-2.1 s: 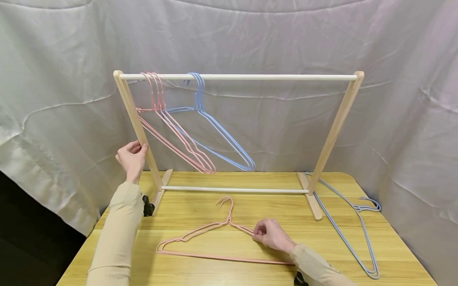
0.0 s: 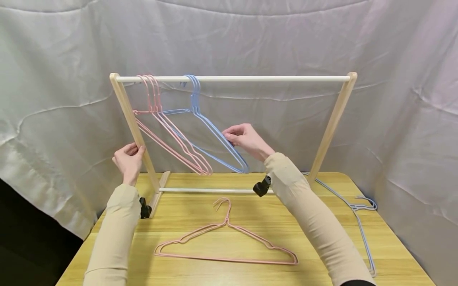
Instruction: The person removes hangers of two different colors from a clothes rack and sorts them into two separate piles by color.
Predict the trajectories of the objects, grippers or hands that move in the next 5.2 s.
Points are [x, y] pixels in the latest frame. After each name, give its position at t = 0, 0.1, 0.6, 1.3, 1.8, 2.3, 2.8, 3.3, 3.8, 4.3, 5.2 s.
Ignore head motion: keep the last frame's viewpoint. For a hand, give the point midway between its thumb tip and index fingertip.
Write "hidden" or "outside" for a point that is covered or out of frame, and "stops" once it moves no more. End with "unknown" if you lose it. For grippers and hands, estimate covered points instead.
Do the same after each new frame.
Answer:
blue wire hanger: [200, 122] [199, 122] [201, 122] [206, 117] [218, 118] [233, 115] [247, 123] [264, 128] [286, 136] [321, 140] [365, 153]
right hand: [224, 136] [224, 136] [224, 136] [229, 135] [244, 135] [259, 135] [271, 141] [288, 150] [308, 160] [338, 166] [373, 180]

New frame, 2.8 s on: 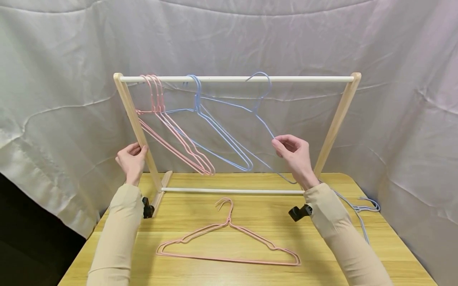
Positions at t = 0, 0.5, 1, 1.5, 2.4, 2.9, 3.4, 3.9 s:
blue wire hanger: [250, 123] [267, 129] [289, 136] [324, 141] [369, 154] [385, 158] [399, 162] [400, 171]
right hand: [274, 141] [291, 150] [311, 160] [342, 167] [377, 181] [390, 186] [398, 189] [403, 198]

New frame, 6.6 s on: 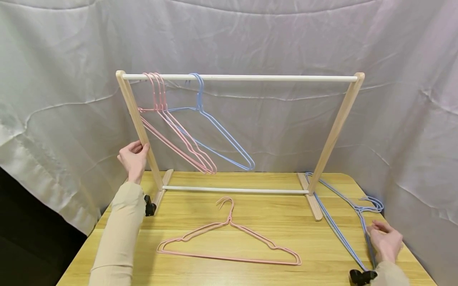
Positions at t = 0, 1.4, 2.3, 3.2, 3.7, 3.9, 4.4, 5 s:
blue wire hanger: [203, 121] [203, 120] [205, 118] [212, 114] [218, 111] [222, 110] [233, 114] [250, 121]

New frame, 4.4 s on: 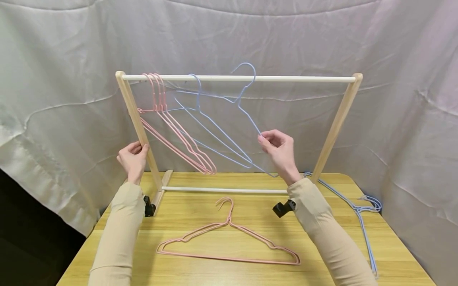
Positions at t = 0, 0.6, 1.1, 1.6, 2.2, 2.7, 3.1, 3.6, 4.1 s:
blue wire hanger: [233, 114] [250, 122] [272, 128] [298, 134] [328, 143] [347, 151] [359, 156] [374, 161] [386, 165]
right hand: [259, 137] [274, 146] [295, 155] [316, 163] [341, 175] [357, 182] [366, 188] [375, 193] [383, 198]

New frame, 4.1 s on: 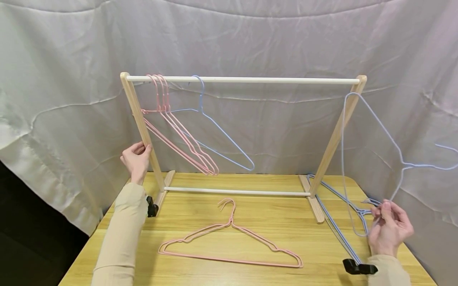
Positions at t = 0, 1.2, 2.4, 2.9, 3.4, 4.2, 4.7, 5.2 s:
blue wire hanger: [390, 168] [364, 191] [357, 206] [355, 210] [353, 213] stops
right hand: [387, 201] [377, 216] [373, 228] unknown

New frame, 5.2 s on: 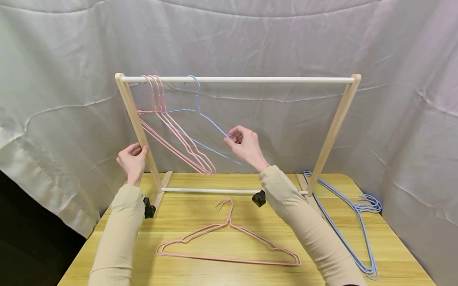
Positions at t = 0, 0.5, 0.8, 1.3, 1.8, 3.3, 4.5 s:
blue wire hanger: [200, 122] [201, 122] [202, 119] [205, 112] [212, 117] [260, 131] [317, 151]
right hand: [228, 139] [230, 138] [231, 136] [235, 132] [244, 138] [290, 163] [338, 187]

